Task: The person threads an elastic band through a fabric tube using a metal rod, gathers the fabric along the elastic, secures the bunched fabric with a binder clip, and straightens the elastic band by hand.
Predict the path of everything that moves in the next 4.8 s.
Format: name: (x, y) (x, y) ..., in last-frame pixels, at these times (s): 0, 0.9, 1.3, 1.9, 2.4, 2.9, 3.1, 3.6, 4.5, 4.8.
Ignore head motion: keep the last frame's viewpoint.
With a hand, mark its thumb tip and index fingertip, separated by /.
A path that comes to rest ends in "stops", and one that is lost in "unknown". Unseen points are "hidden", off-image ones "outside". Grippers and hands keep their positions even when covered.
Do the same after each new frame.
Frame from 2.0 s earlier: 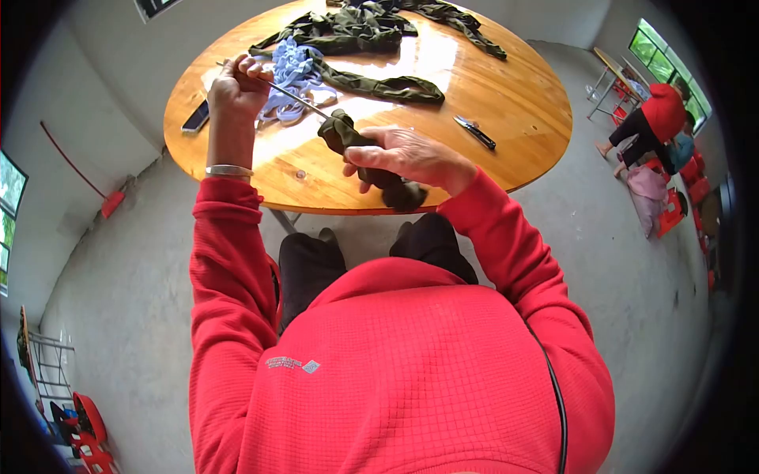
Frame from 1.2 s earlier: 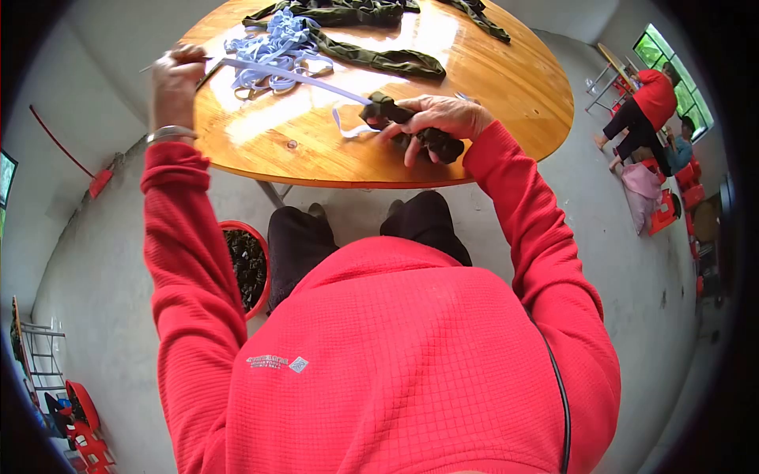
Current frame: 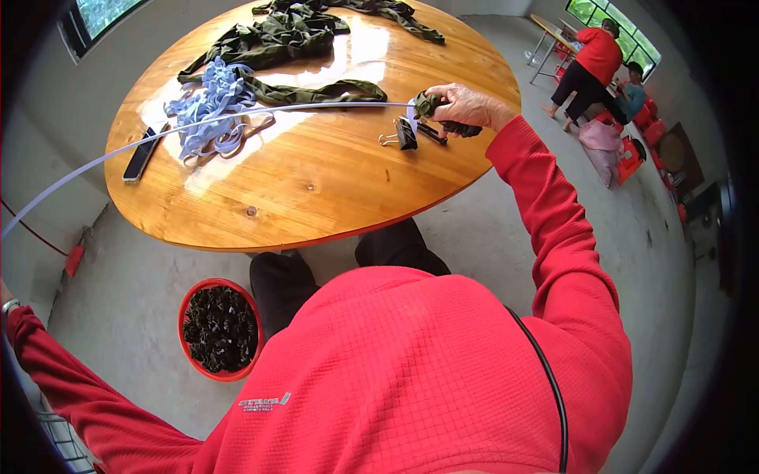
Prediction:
olive green fabric tube: (444, 115) (337, 150) (334, 112) (379, 91) (394, 69) (322, 130) (313, 137) (295, 124) (285, 108) (277, 117)
light blue elastic band: (184, 127) (298, 148) (300, 135) (245, 77) (229, 46) (252, 133) (261, 139) (203, 162) (272, 140) (268, 150)
black binder clip: (403, 134) (330, 169) (315, 152) (352, 132) (357, 114) (290, 140) (285, 143) (289, 139) (293, 139) (299, 152)
left hand: (19, 247)/(20, 244) (300, 148)/(308, 148) (294, 116)/(292, 117) (160, 83)/(156, 88) (122, 69)/(120, 74) (222, 136)/(215, 141) (251, 133)/(253, 111) (277, 125)/(282, 104) (274, 108)/(274, 102) (251, 105)/(261, 105)
right hand: (428, 117)/(420, 111) (325, 155)/(322, 161) (331, 123)/(312, 121) (372, 106)/(365, 105) (383, 70)/(383, 74) (296, 125)/(301, 130) (282, 118)/(292, 140) (286, 106)/(285, 110) (292, 117)/(293, 99) (305, 124)/(315, 118)

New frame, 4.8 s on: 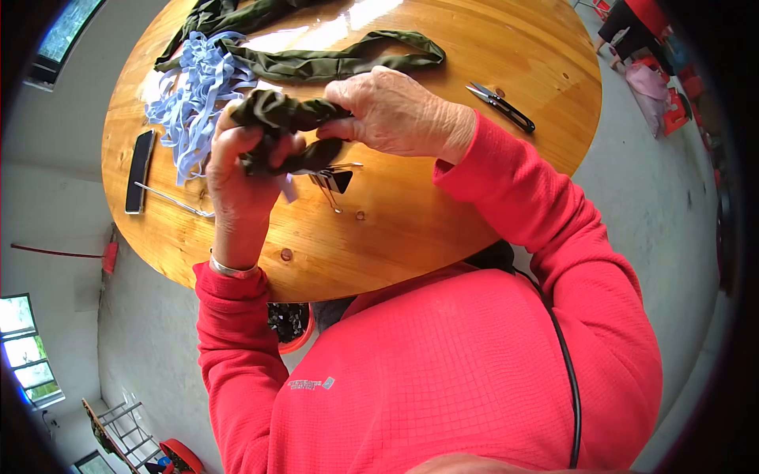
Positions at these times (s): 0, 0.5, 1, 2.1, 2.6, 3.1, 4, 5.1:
olive green fabric tube: (287, 130) (293, 131) (281, 141) (335, 153) (336, 169) (335, 119) (369, 181) (456, 151)
light blue elastic band: (287, 190) (277, 194) (284, 206) (300, 206) (304, 213) (316, 182) (325, 175) (303, 146)
black binder clip: (334, 180) (286, 188) (298, 190) (286, 199) (298, 207) (312, 169) (314, 195) (400, 160)
left hand: (237, 130)/(255, 126) (264, 134)/(276, 109) (248, 141)/(252, 113) (306, 148)/(293, 128) (302, 161)/(283, 142) (307, 129)/(300, 99) (324, 157)/(328, 155) (219, 164)/(217, 161)
right hand: (335, 127)/(348, 112) (307, 134)/(299, 103) (319, 154)/(317, 128) (328, 152)/(322, 124) (363, 160)/(356, 144) (333, 109)/(334, 89) (340, 163)/(340, 148) (441, 149)/(432, 138)

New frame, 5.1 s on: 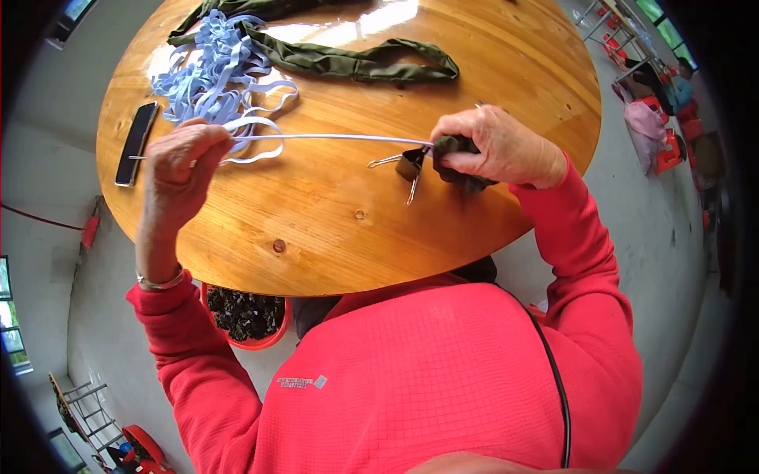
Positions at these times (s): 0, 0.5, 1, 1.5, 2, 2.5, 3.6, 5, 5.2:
olive green fabric tube: (460, 164) (512, 147) (524, 130) stops
olive green fabric tube: (353, 64) (353, 64) (353, 64) (353, 64) (353, 64) (367, 53) (315, 119) (328, 125) (330, 125)
thin metal rod: (138, 158) (138, 158) (161, 169) (187, 185) (354, 64) outside (312, 96) (340, 83) (339, 83)
light blue elastic band: (318, 136) (286, 155) (292, 153) (273, 148) (395, 183) (403, 154) (396, 193) stops
black binder clip: (409, 165) (475, 143) (476, 138) stops
left hand: (230, 141)/(229, 138) (396, 188)/(408, 173) (165, 165)/(166, 135) (196, 186)/(202, 169) (301, 72)/(304, 63) (339, 48)/(343, 47) (320, 148)/(332, 164) (335, 149)/(352, 142) (343, 148)/(356, 151)
right hand: (450, 159)/(442, 148) (510, 148)/(509, 137) (428, 151)/(403, 132) (310, 184)/(280, 156) (398, 123)/(400, 138) (437, 51)/(427, 52) (377, 142)/(372, 149) (373, 146)/(370, 149) (372, 142)/(375, 153)

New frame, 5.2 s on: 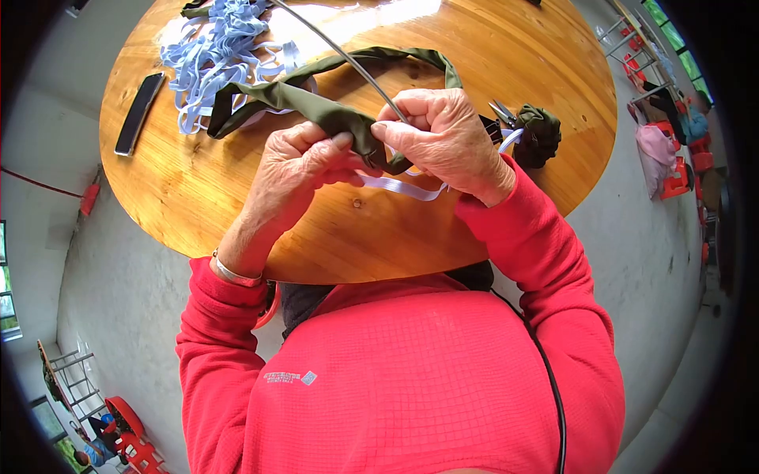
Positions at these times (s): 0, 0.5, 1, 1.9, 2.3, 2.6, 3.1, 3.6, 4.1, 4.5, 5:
olive green fabric tube: (336, 107) (331, 107) (333, 111) (307, 98) (313, 100) (330, 113) (366, 115) (549, 35) (309, 45) (302, 195) (341, 218)
thin metal rod: (344, 56) (344, 62) (358, 61) (383, 146) (398, 156) (401, 162) hidden hidden hidden hidden hidden
light blue elastic band: (401, 187) (391, 187) (393, 187) (414, 291) (427, 303) (427, 301) (439, 298) (557, 363) (550, 361) (502, 290) (420, 310)
left hand: (345, 131)/(359, 136) (343, 133)/(346, 147) (338, 135)/(346, 147) (279, 113)/(292, 117) (299, 120)/(310, 127) (355, 157)/(352, 163) (319, 214)/(318, 196) (418, 146)/(390, 7) unknown
right hand: (377, 127)/(379, 139) (376, 131)/(382, 142) (372, 120)/(375, 131) (487, 210)/(465, 208) (480, 218)/(465, 214) (447, 199)/(430, 185) (475, 178)/(456, 180) (679, 188)/(658, 173) (612, 184)/(587, 190) (457, 216)/(443, 217) (358, 212)/(349, 212)

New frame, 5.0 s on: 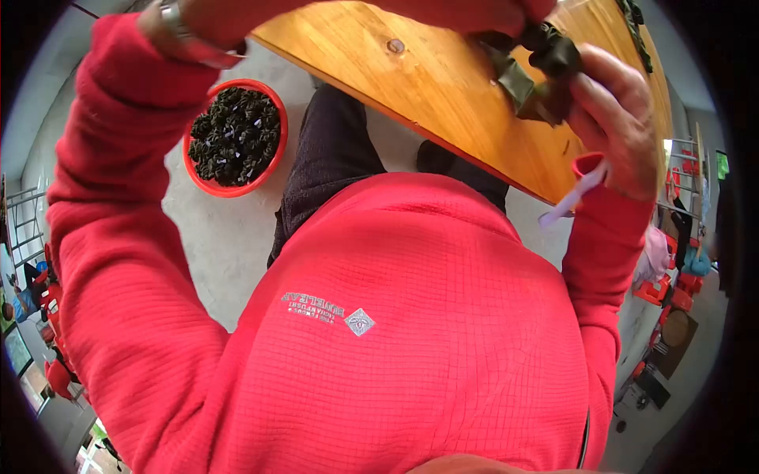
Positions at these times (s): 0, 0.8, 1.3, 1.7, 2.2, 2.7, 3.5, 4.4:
olive green fabric tube: (536, 71) (504, 34) (560, 74) (555, 100) (556, 78) (542, 63) (536, 22) (513, 36)
light blue elastic band: (572, 197) (573, 187) (619, 240) (601, 230) (621, 238) (605, 223) hidden (673, 149)
left hand: (515, 20)/(498, 20) (473, 24)/(470, 16) outside (509, 55)/(509, 39) outside outside outside (519, 0)/(509, 5)
right hand: (583, 73)/(557, 70) (547, 58)/(550, 55) (621, 130)/(618, 136) (575, 102)/(562, 79) (608, 127)/(597, 108) (586, 98)/(570, 81) (607, 53)/(606, 50) (596, 84)/(573, 56)

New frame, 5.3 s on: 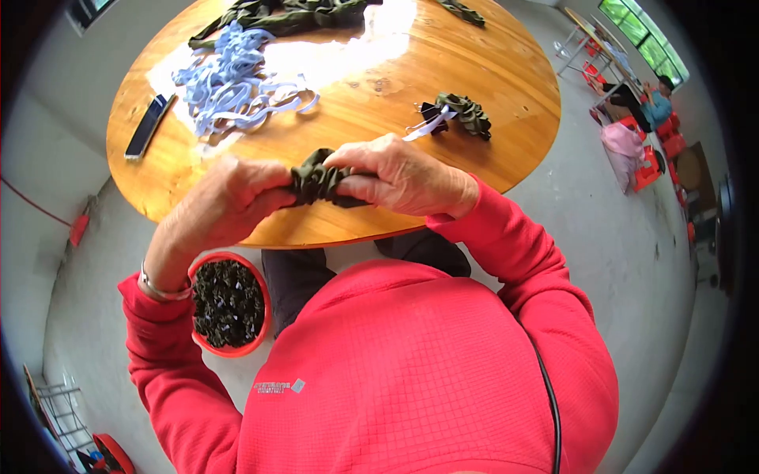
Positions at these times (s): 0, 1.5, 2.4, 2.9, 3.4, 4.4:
olive green fabric tube: (320, 181) (311, 204) (315, 190) (330, 204) (302, 159) (327, 120)
light blue elastic band: (427, 127) (337, 198) hidden hidden (352, 144) (349, 174)
left hand: (287, 196)/(278, 196) (283, 194)/(276, 196) (249, 199)/(257, 192) (289, 201)/(285, 197) (267, 163)/(258, 168) (280, 106)/(287, 106)
right hand: (340, 186)/(327, 173) (363, 173)/(369, 175) (396, 161)/(383, 150) (356, 184)/(341, 172) (375, 146)/(363, 113) (395, 99)/(389, 99)

